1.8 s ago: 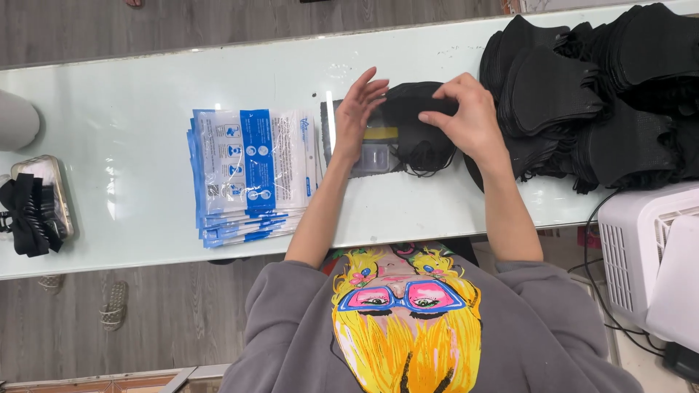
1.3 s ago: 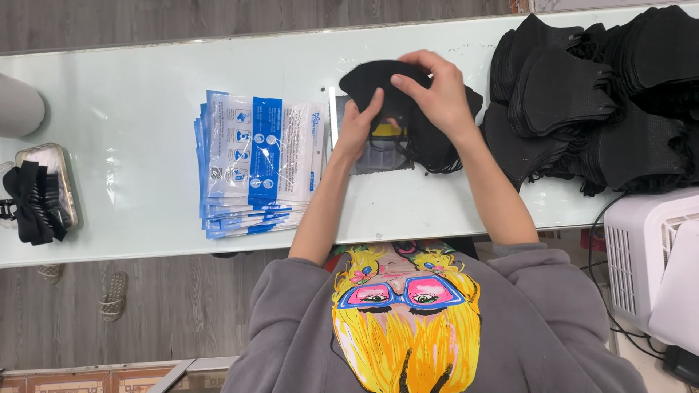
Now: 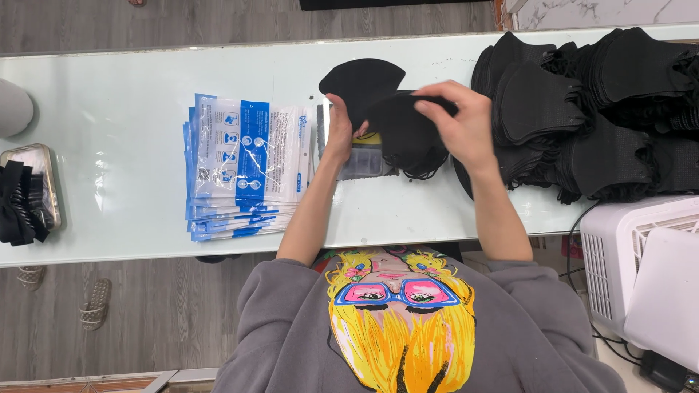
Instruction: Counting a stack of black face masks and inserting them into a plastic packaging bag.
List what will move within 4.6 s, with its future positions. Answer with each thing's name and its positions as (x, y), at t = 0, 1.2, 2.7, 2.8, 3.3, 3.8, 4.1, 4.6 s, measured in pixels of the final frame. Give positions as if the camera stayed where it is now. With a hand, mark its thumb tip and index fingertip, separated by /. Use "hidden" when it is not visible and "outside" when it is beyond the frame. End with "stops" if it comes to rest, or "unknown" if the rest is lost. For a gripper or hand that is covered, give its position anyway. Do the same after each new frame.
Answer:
bunch of black face masks: (362, 87) (362, 89) (365, 92) (363, 91) (363, 88) (361, 88) (354, 83) (374, 100)
black face mask: hidden hidden (419, 119) (419, 118) (418, 118) (419, 121) (423, 131) (390, 103)
left hand: (327, 93)/(374, 107) (365, 92)/(371, 99) (379, 98)/(378, 102) (377, 95)/(377, 100) (374, 96)/(374, 93) (373, 96)/(373, 93) (344, 85)/(367, 90) (391, 114)/(393, 109)
right hand: (413, 103)/(413, 96) (434, 126)/(442, 110) (427, 120)/(433, 94) (428, 120)/(433, 96) (435, 115)/(430, 102) (426, 110)/(433, 104) (440, 111)/(446, 111) (406, 79)/(409, 75)

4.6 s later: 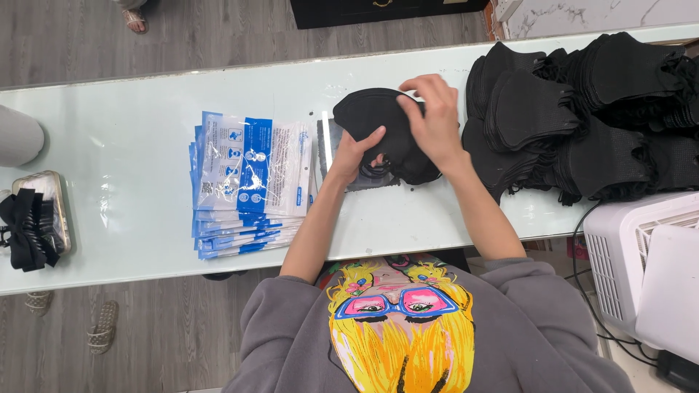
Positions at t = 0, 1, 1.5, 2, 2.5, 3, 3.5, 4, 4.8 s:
bunch of black face masks: (369, 116) (350, 103) (357, 106) (365, 114) (352, 104) (349, 104) (346, 102) (351, 96) (358, 109)
black face mask: hidden (419, 151) (380, 121) (373, 121) hidden hidden hidden hidden hidden
black face mask: hidden hidden hidden hidden (415, 131) (415, 131) (413, 133) (382, 125) hidden
left hand: (386, 128)/(388, 124) (359, 109)/(365, 110) (323, 118)/(363, 100) (382, 126)/(385, 118) (370, 117)/(365, 113) (366, 113)/(365, 112) (363, 110)/(362, 109) (321, 109)/(354, 94) (374, 121)/(372, 127)
right hand: (399, 95)/(401, 91) (444, 138)/(446, 135) (402, 103)/(402, 100) (386, 101)/(389, 98) (432, 118)/(429, 97) (428, 136)/(431, 122) (429, 135)/(434, 122) (399, 110)/(405, 99) (424, 106)/(420, 91)

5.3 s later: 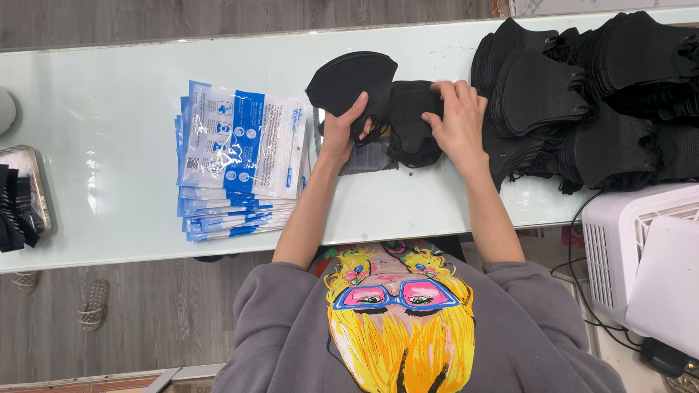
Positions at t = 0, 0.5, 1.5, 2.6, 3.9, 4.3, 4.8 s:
left hand: (367, 91)/(371, 100) (332, 84)/(368, 100) (373, 97)/(371, 102) (347, 87)/(366, 94) (373, 97)/(368, 93) (368, 92)/(364, 88) (357, 84)/(359, 92)
right hand: (427, 119)/(433, 92) (457, 96)/(458, 91) (433, 85)/(432, 66) (441, 93)/(448, 80) (418, 120)/(426, 88) (416, 119)/(427, 92) (437, 93)/(436, 85)

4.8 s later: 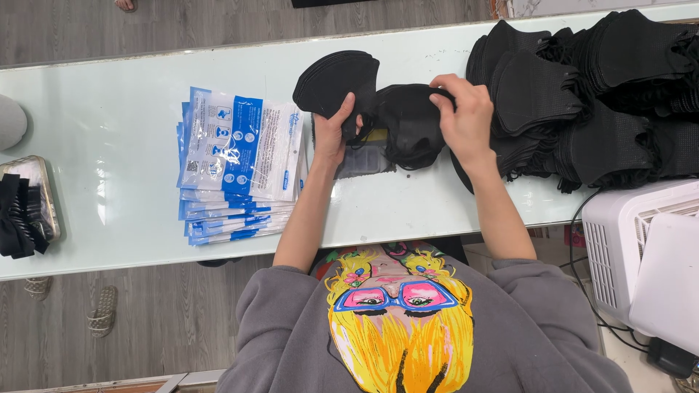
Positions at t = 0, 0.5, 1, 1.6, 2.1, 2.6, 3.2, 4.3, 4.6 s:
bunch of black face masks: (337, 82) (340, 82) (339, 79) (360, 96) (353, 90) (340, 85) (341, 78) (344, 85) (341, 85)
black face mask: (411, 112) (408, 113) (410, 115) (369, 102) hidden hidden hidden hidden hidden
black face mask: hidden hidden hidden hidden (411, 116) (411, 116) (385, 113) hidden hidden
left hand: (353, 88)/(355, 96) (357, 90)/(358, 92) (327, 90)/(354, 89) (379, 112)/(376, 116) (373, 108)/(366, 122) (359, 97)/(359, 96) (310, 100)/(352, 80) (366, 105)/(361, 113) (365, 100)/(363, 111)
right hand: (432, 95)/(430, 88) (431, 99)/(433, 93) (435, 93)/(441, 94) (372, 74)/(378, 74) (422, 67)/(413, 58) (423, 115)/(426, 89) (394, 92)/(391, 84) (420, 90)/(420, 62) (420, 120)/(426, 89)

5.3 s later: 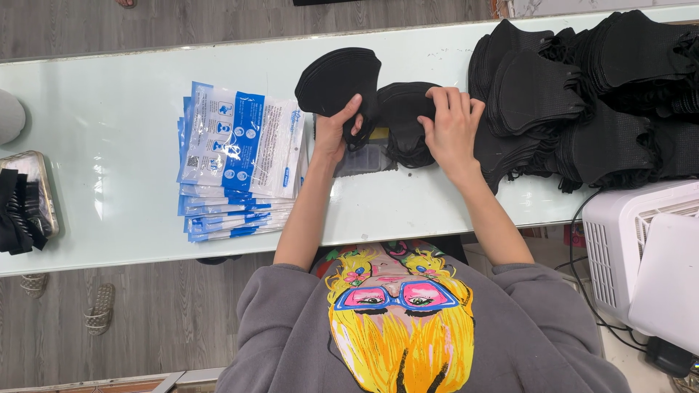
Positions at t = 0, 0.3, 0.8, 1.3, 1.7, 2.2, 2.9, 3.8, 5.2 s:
bunch of black face masks: (339, 81) (332, 81) (337, 81) (337, 81) (338, 79) (355, 91) (349, 84) (333, 79) (356, 90)
black face mask: (408, 114) (414, 117) (415, 95) (408, 109) (410, 104) (368, 103) hidden hidden hidden
left hand: (360, 94)/(361, 98) (346, 87)/(350, 88) (333, 82)/(355, 89) (334, 83)/(355, 89) (322, 86)/(358, 91) (324, 111)/(385, 107) (371, 107)/(366, 105) (355, 94)/(354, 92) (380, 127)/(370, 102)
right hand: (423, 119)/(427, 98) (432, 107)/(434, 100) (438, 75)/(433, 70) (433, 89)/(432, 90) (436, 81)/(437, 81) (378, 75)/(377, 77) (427, 78)/(418, 65) (431, 105)/(429, 94) (418, 63)/(415, 48)

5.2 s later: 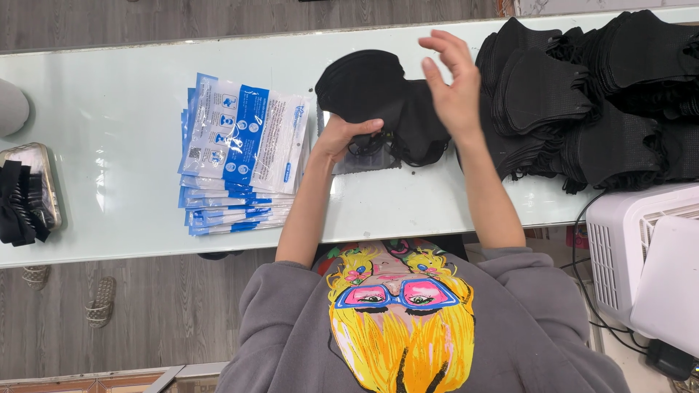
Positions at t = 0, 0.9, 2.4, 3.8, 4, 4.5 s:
bunch of black face masks: (359, 85) (338, 77) (347, 72) (355, 75) (361, 80) (362, 79)
black face mask: hidden hidden (417, 116) (374, 91) (368, 87) hidden
left hand: (383, 124)/(374, 98) (363, 97)/(360, 101) (366, 94)/(364, 93) (314, 83)/(374, 72) (345, 83)/(384, 95) (380, 110)/(377, 102)
right hand: (423, 58)/(420, 43) (431, 114)/(436, 101) (428, 79)/(421, 61) (388, 71)/(387, 62) (388, 63)/(389, 54) (421, 74)/(422, 50)

